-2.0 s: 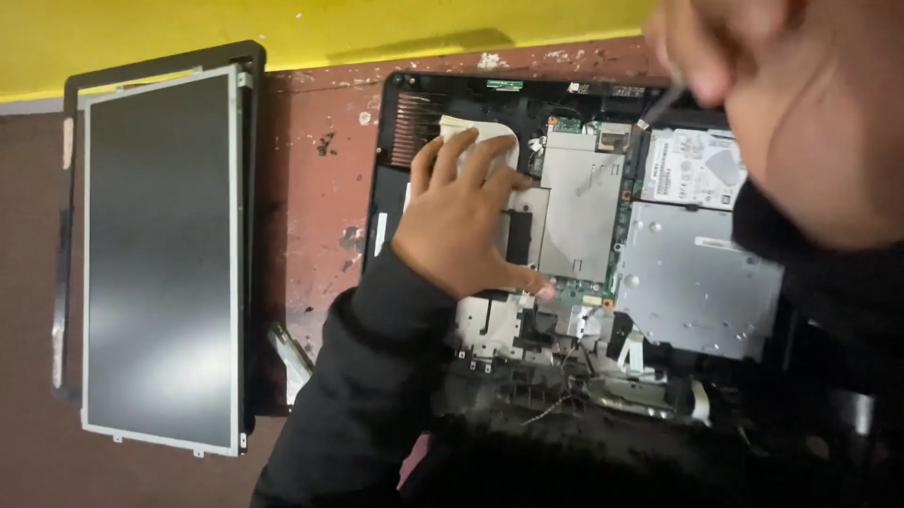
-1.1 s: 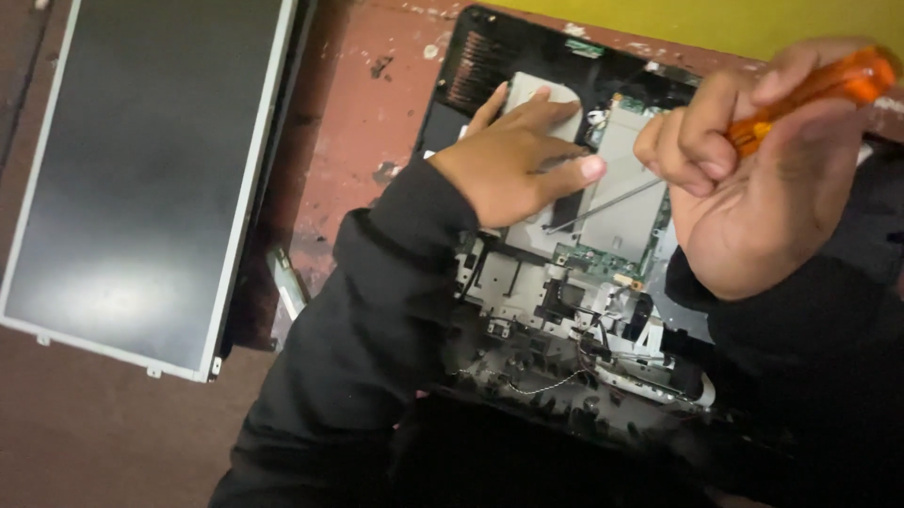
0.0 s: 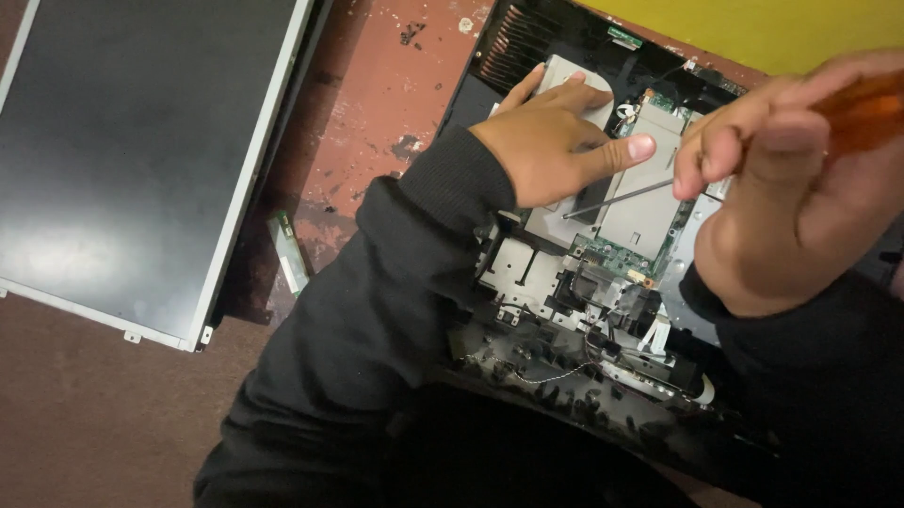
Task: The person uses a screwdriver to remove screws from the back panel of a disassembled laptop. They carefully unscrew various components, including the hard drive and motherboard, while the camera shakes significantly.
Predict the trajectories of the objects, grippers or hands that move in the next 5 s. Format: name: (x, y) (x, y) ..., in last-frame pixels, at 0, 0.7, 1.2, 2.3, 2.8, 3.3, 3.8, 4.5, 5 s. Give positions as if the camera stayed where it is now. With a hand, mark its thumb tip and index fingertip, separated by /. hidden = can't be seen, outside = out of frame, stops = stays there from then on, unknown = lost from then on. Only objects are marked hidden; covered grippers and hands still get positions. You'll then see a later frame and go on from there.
orange-handled screwdriver: (833, 124) (769, 105) (775, 105) (705, 100) (695, 134) (744, 136) (708, 137) stops
left hand: (651, 143)/(590, 194) (637, 115)/(603, 119) (655, 57)/(663, 61) (695, 136)/(661, 152) (694, 166)/(624, 171) (681, 191)/(675, 197) (674, 202)/(675, 189) (678, 211)/(649, 187) (671, 205)/(628, 177)
right hand: (799, 121)/(794, 94) (688, 152)/(697, 106) (633, 147)/(638, 178) (621, 148)/(609, 132) (715, 222)/(696, 80) (824, 129)/(796, 97) (865, 100)/(767, 47) (761, 80)/(799, 121) (722, 85)/(814, 98)

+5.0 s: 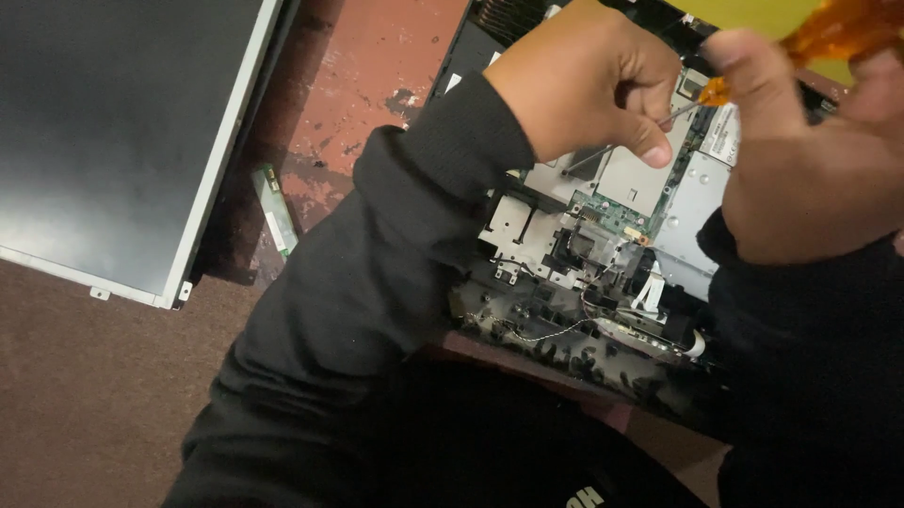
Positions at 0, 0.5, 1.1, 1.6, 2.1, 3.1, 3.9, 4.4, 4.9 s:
orange-handled screwdriver: (716, 93) (711, 87) (712, 83) (709, 85) (707, 85) (726, 76) (697, 85) (707, 100) (699, 106)
left hand: (675, 161)/(634, 131) (676, 164)/(628, 130) (669, 164)/(627, 135) (660, 170)/(624, 140) (654, 168)/(618, 147) (655, 163)/(632, 145) (650, 166)/(610, 125) (648, 174)/(613, 133) (640, 181)/(689, 110)
right hand: (734, 30)/(828, 42) (756, 54)/outside (746, 58)/outside (754, 72)/(699, 31) (764, 62)/outside (698, 83)/(789, 24) (708, 90)/(770, 98) (812, 114)/(730, 125) (757, 96)/(658, 54)

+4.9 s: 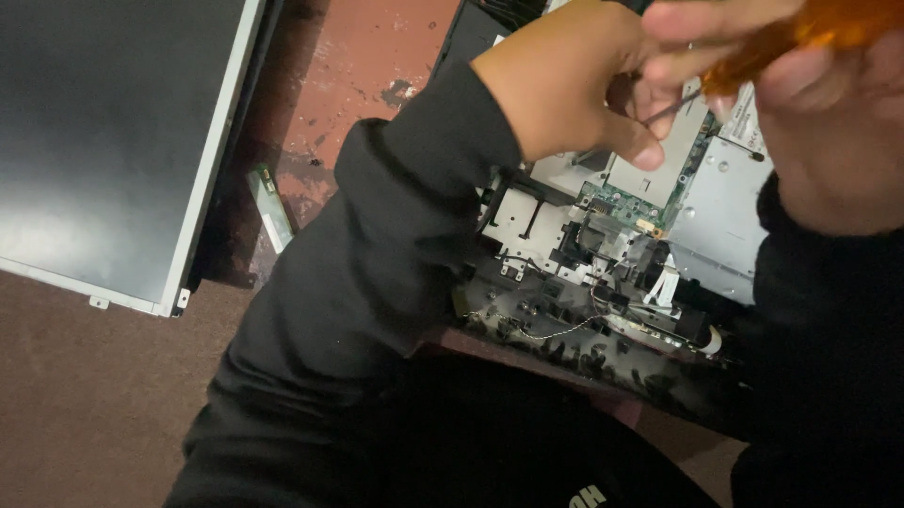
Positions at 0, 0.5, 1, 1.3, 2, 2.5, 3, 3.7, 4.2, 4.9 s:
orange-handled screwdriver: (720, 79) (717, 102) (717, 66) (698, 19) (638, 40) (644, 48) (640, 55) (712, 47) (717, 112) (710, 122)
left hand: (654, 163)/(709, 83) (664, 162)/(645, 125) (662, 154)/(630, 110) (658, 101)/(620, 84) (651, 68)/(610, 64) (651, 78)/(611, 72) (646, 88)/(605, 78) (652, 136)/(623, 115) (653, 170)/(625, 137) (643, 179)/(613, 145)
right hand: (787, 65)/(675, 21) (715, 26)/(762, 47) (819, 13)/(801, 21) (743, 68)/(721, 36) (583, 171)/(593, 124) (598, 174)/(576, 159) (602, 175)/(581, 159) (711, 128)/(721, 105) (763, 86)/(719, 81) (704, 110)/(769, 84)

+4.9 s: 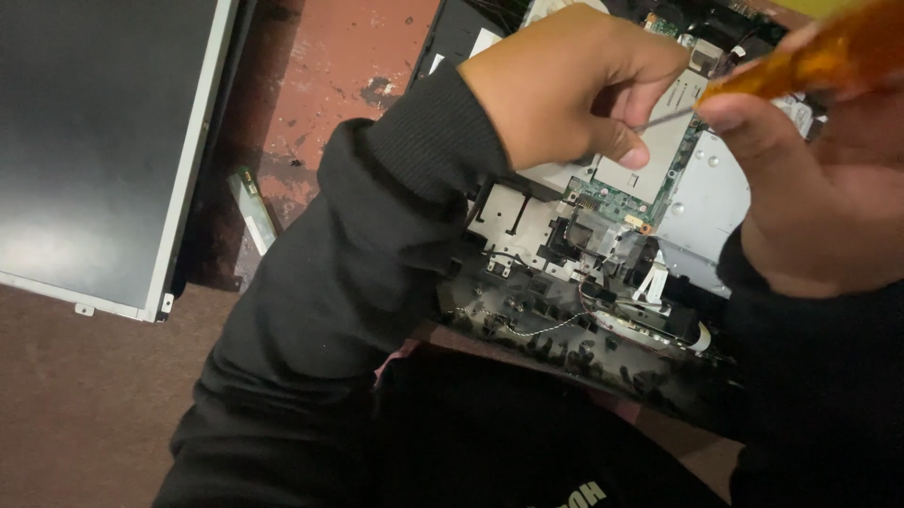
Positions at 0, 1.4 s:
orange-handled screwdriver: (718, 95) (752, 15)
left hand: (647, 158)/(614, 122) (728, 59)/outside
right hand: (712, 81)/(782, 51) outside/(804, 12)

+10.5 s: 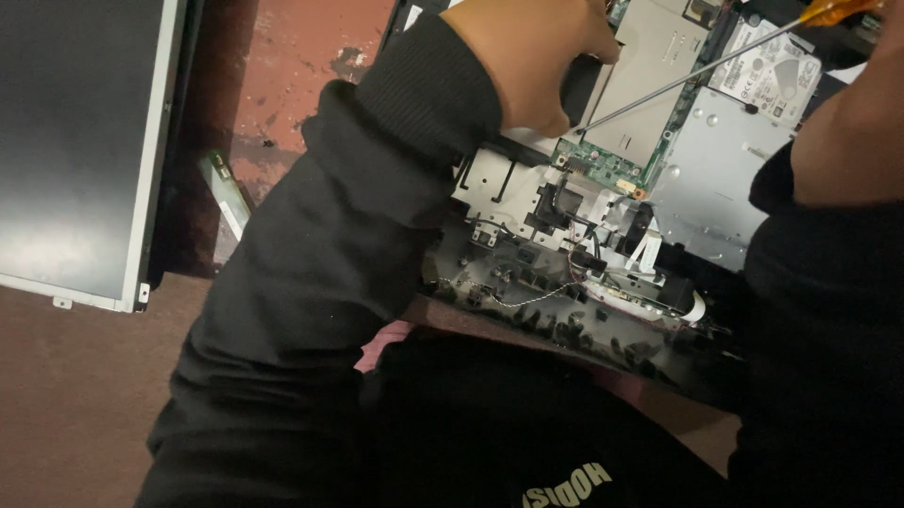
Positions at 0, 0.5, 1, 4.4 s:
left hand: (559, 112)/(608, 51) (665, 104)/(662, 108) (667, 91)/(626, 91) (661, 120)/(614, 116)

